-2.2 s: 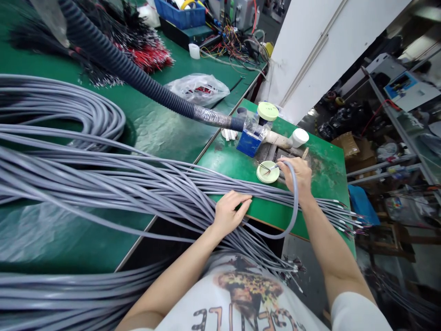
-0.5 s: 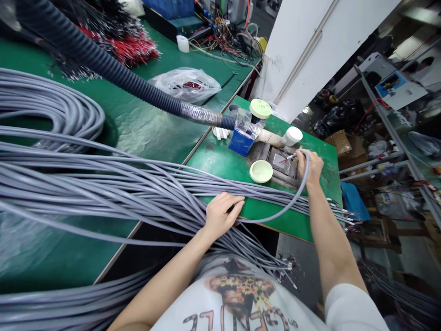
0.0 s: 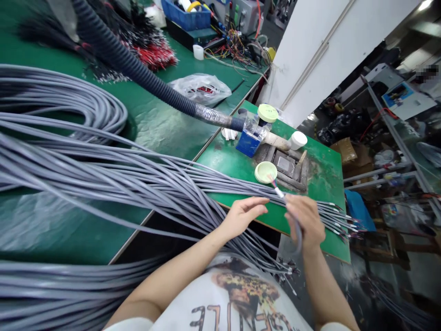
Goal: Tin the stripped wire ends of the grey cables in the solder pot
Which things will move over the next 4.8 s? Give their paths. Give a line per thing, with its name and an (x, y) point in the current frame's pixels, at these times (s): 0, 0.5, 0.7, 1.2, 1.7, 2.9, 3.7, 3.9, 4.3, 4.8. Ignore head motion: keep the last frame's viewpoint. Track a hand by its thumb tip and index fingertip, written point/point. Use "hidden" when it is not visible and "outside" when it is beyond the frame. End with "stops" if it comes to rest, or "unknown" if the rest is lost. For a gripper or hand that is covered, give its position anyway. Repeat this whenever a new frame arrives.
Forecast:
grey cable with stripped wire ends: (298, 234) (278, 252) (276, 254) (283, 251) (307, 289) hidden hidden hidden hidden hidden
grey cable with stripped wire ends: hidden hidden hidden hidden hidden (307, 233) (280, 241) (279, 239) (280, 239) (289, 255)
left hand: (263, 206)/(268, 202) (275, 223)/(277, 225) (274, 224)/(276, 224) (277, 232)/(278, 236) (294, 236)/(293, 233) (284, 238)/(286, 230) (273, 219)/(271, 216) (273, 213)/(269, 210) (277, 212)/(270, 213) (285, 222)/(277, 222)
right hand: (286, 214)/(286, 206) (279, 245)/(272, 241) (279, 247)/(272, 242) (274, 247)/(270, 243) (312, 282)/(310, 299) (305, 250)/(295, 244) (278, 239)/(268, 243) (278, 237)/(268, 241) (278, 236)/(268, 238) (284, 222)/(278, 213)

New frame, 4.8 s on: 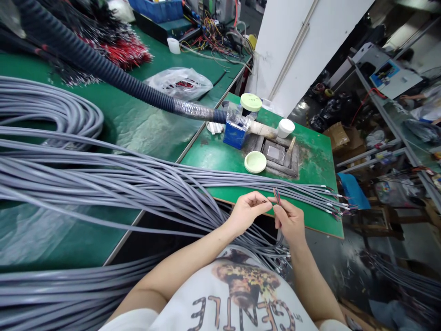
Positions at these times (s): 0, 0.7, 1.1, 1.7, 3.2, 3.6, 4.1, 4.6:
grey cable with stripped wire ends: (280, 234) (285, 216) (293, 206) (292, 205) (296, 208) (293, 216) (302, 202) (299, 201)
left hand: (273, 205)/(267, 206) (263, 201)/(261, 202) (254, 198)/(252, 200) stops
right hand: (274, 205)/(268, 198) (273, 181)/(275, 189) (260, 159)/(267, 167) (259, 159)/(264, 165) (260, 156)/(265, 162) (256, 161)/(257, 163) (285, 150)/(287, 157) (282, 152)/(282, 155)

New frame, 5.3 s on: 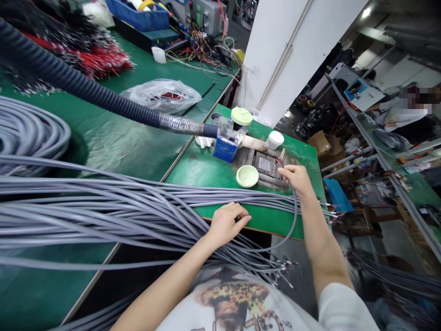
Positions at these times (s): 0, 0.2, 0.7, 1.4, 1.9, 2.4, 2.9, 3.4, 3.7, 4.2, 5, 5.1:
grey cable with stripped wire ends: (296, 216) (291, 225) (286, 255) (272, 254) (269, 259) (267, 257) (264, 249) (314, 246) (317, 210) (306, 207) (307, 203) (318, 200)
left hand: (250, 216)/(248, 219) (259, 213)/(258, 207) (263, 213)/(262, 211) (266, 227)/(269, 227) (270, 240)/(271, 243) (262, 233)/(263, 237) (252, 219)/(255, 218) (250, 218)/(253, 212) (237, 221)/(243, 214) (231, 214)/(236, 209) (227, 211)/(232, 206) (225, 211)/(230, 205)
right hand: (279, 169)/(280, 177) (277, 189)/(277, 199) (273, 222)/(265, 215) (269, 226)/(264, 218) (272, 210)/(272, 215) (258, 218)/(258, 224) (267, 220)/(261, 215) (280, 203)/(276, 193) (273, 172)/(268, 169) (262, 171)/(257, 169) (264, 165)/(260, 164) (273, 162)/(269, 160)

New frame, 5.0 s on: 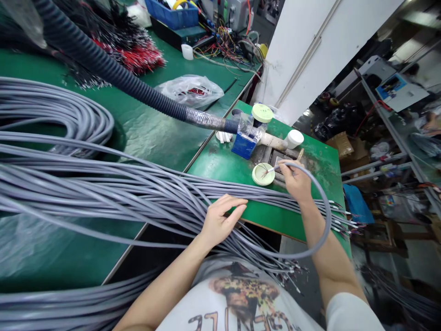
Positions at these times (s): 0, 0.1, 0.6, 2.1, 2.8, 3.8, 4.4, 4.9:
grey cable with stripped wire ends: (328, 210) (341, 208) (333, 195) (298, 248) (293, 250) (315, 230) (311, 223) (315, 219)
left hand: (243, 207)/(248, 203) (241, 207)/(247, 202) (241, 206)/(246, 201) (288, 238)/(289, 239) (272, 223)/(270, 225) (269, 216)/(270, 214) (266, 214)/(268, 212) (265, 214)/(269, 212)
right hand: (283, 165)/(278, 163) (293, 162)/(288, 160) (306, 153)/(301, 154) (288, 244)/(282, 243) (281, 246)/(276, 244) (295, 185)/(300, 194) (286, 167)/(296, 173) (291, 171)/(294, 176)

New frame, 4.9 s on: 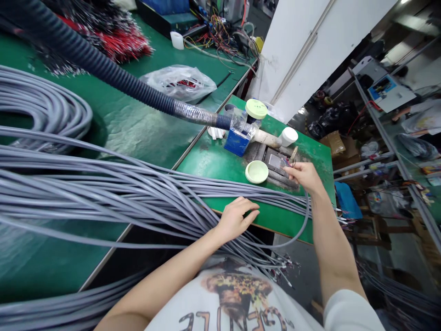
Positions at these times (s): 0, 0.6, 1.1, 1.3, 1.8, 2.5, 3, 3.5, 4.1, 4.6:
grey cable with stripped wire ends: (307, 216) (291, 230) (285, 241) (286, 244) (284, 255) (309, 269) hidden hidden hidden hidden
grey cable with stripped wire ends: hidden hidden hidden hidden hidden hidden hidden (300, 219) (282, 251) (281, 264)
left hand: (258, 212)/(262, 210) (273, 220)/(273, 214) (280, 221)/(274, 224) (279, 220)/(277, 226) (278, 220)/(278, 225) (278, 233)/(279, 226) (264, 201)/(262, 199) (267, 226)/(266, 222) (281, 232)/(280, 231) (269, 225)/(267, 225)
right hand: (285, 169)/(287, 174) (278, 221)/(279, 195) (273, 232)/(273, 204) (274, 230)/(275, 204) (275, 226)/(270, 214) (322, 240)/(315, 255) (286, 265)/(276, 260) (355, 224)/(349, 218) (281, 261)/(273, 260) (276, 250)/(267, 253)

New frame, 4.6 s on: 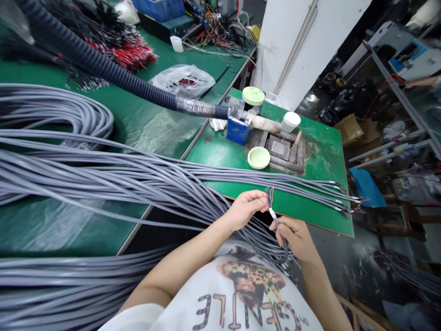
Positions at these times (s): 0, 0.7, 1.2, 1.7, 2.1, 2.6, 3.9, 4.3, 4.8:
grey cable with stripped wire ends: (283, 237) (283, 237) (283, 232) (280, 220) (289, 211) (293, 208) (303, 195) (293, 201) (298, 200)
left hand: (268, 201)/(267, 203) (267, 202)/(263, 202) (275, 199)/(272, 202) (272, 195)/(269, 197) (269, 190)/(268, 190) (264, 197)/(264, 198) stops
right hand: (278, 226)/(270, 230) (276, 226)/(269, 231) (277, 214)/(277, 198) (276, 197)/(274, 198) (269, 166)/(270, 173) (259, 155)/(263, 160) (286, 143)/(288, 147) (260, 151)/(263, 156) (271, 148)/(274, 152)

